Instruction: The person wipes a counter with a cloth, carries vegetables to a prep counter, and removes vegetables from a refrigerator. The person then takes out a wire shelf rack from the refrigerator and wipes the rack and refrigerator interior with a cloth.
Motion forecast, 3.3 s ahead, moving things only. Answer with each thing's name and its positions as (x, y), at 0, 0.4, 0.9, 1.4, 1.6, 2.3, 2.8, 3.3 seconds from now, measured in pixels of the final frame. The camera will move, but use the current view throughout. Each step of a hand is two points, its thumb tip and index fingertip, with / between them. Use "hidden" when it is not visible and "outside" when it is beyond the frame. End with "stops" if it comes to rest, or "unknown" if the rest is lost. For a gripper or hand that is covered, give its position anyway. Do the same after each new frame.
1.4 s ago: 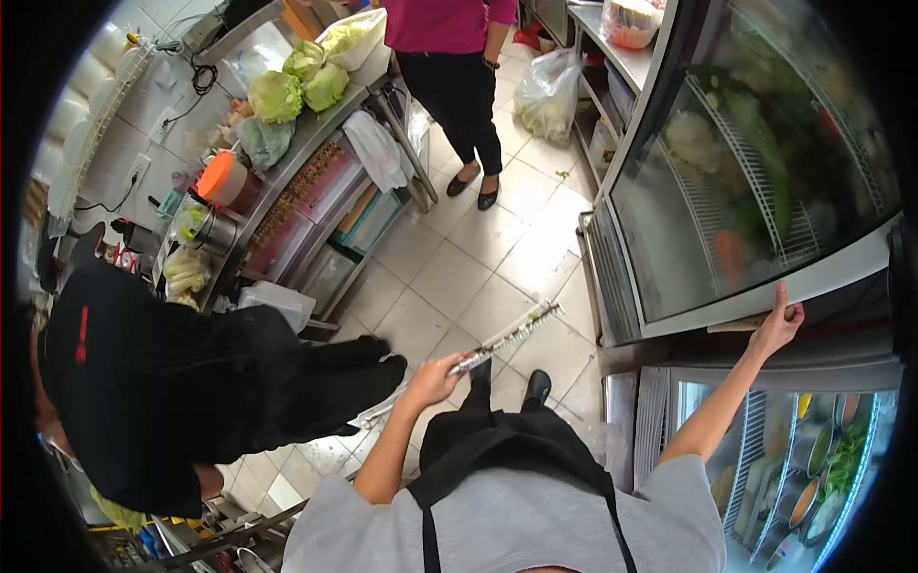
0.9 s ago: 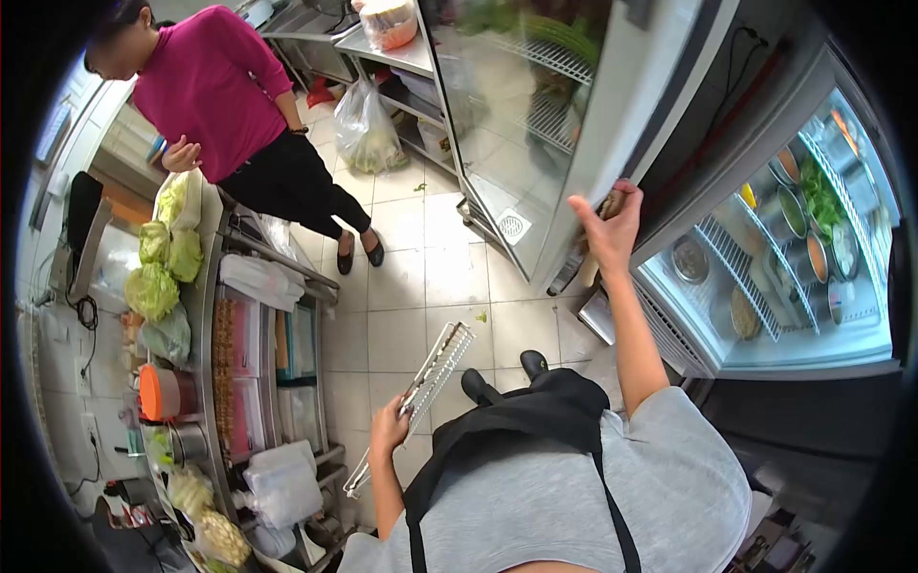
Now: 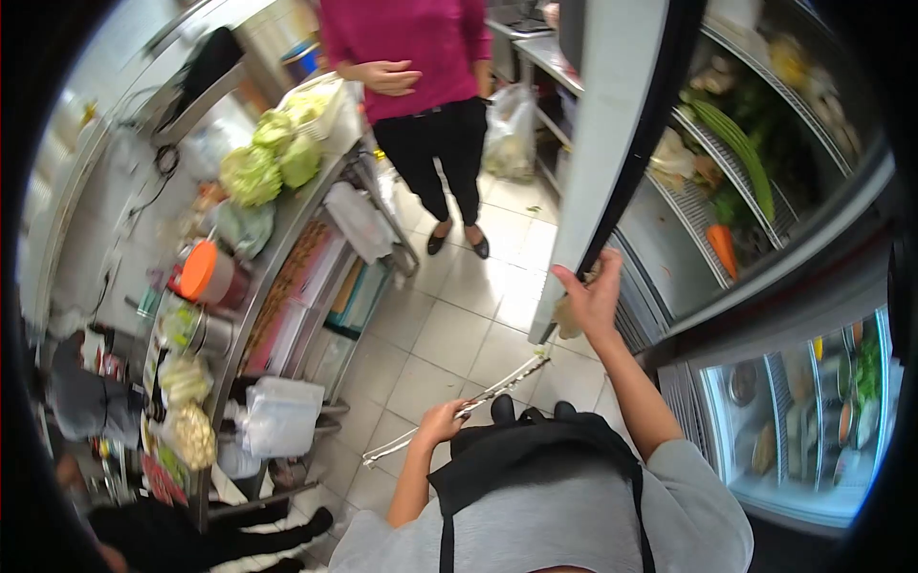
white wire shelf rack: (462, 410) (455, 417) (466, 408) (508, 377) (521, 359) (547, 313) (538, 301) (537, 279)
beige cleaning cloth: (571, 314) (549, 302) (536, 285) (624, 228) (702, 274) (662, 404) (658, 375) (668, 315)
glass refrigerator door: (610, 143) (569, 118) (561, 151) (585, 88) (585, 88) (578, 69) (546, 61) (564, 132)
left hand: (466, 416)/(471, 403) (461, 425)/(469, 409) (471, 415)/(477, 401) (510, 384)/(514, 371) (526, 367)/(530, 354) (550, 318)/(557, 306) (530, 302)/(532, 291) (516, 284)/(517, 277)
right hand: (556, 273)/(594, 252) (538, 265)/(571, 242) (520, 255)/(545, 227) (660, 237)/(664, 201) (693, 276)/(683, 260) (679, 406)/(675, 404) (676, 371)/(667, 367) (677, 311)/(677, 314)

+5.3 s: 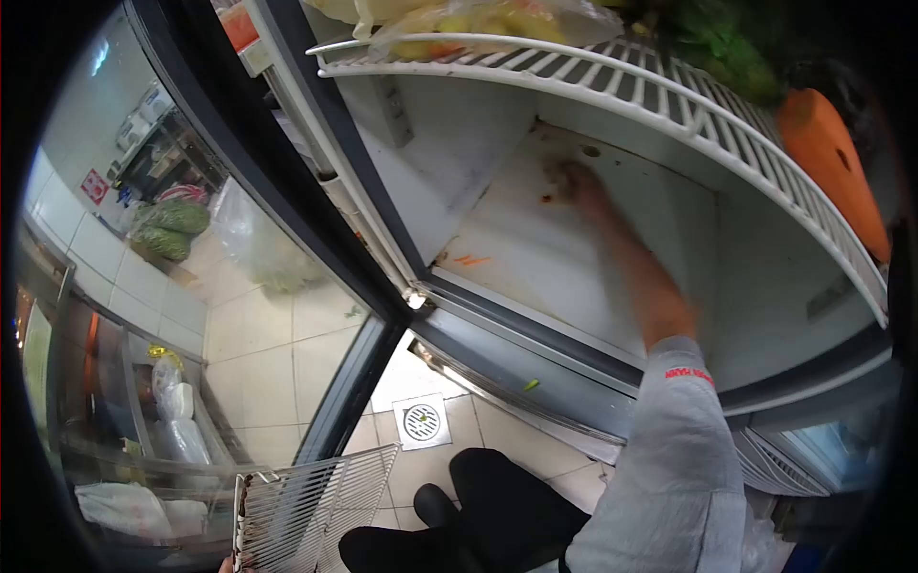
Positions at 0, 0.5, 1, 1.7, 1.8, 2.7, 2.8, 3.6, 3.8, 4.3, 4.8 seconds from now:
white wire shelf rack: (304, 516) (304, 510) (305, 516) (310, 522) (308, 522) (310, 535) (312, 533) (311, 530) (313, 529) (312, 529) (305, 526)
beige cleaning cloth: (561, 180) (666, 259) (556, 213) (438, 290) (469, 280) (465, 284) (502, 326) (448, 343) (437, 342) (415, 405) (407, 414)
left hand: outside/(241, 558) (249, 570)/(236, 553) (250, 563)/(245, 552) (260, 562)/(254, 550) (260, 564)/(255, 554) (270, 571)/(263, 559) (272, 572)/(266, 560) (273, 569)/(267, 559) (273, 567)/(265, 555) (275, 568)/(269, 558) (277, 572)/(264, 552)
right hand: (564, 187)/(560, 170) (645, 245)/(654, 224) (563, 212)/(560, 186) (456, 288)/(448, 266) (506, 280)/(482, 262) (453, 289)/(440, 276) (490, 334)/(472, 317) (418, 338)/(410, 326) (412, 355)/(404, 346) (405, 403)/(407, 393) (386, 394)/(393, 397)

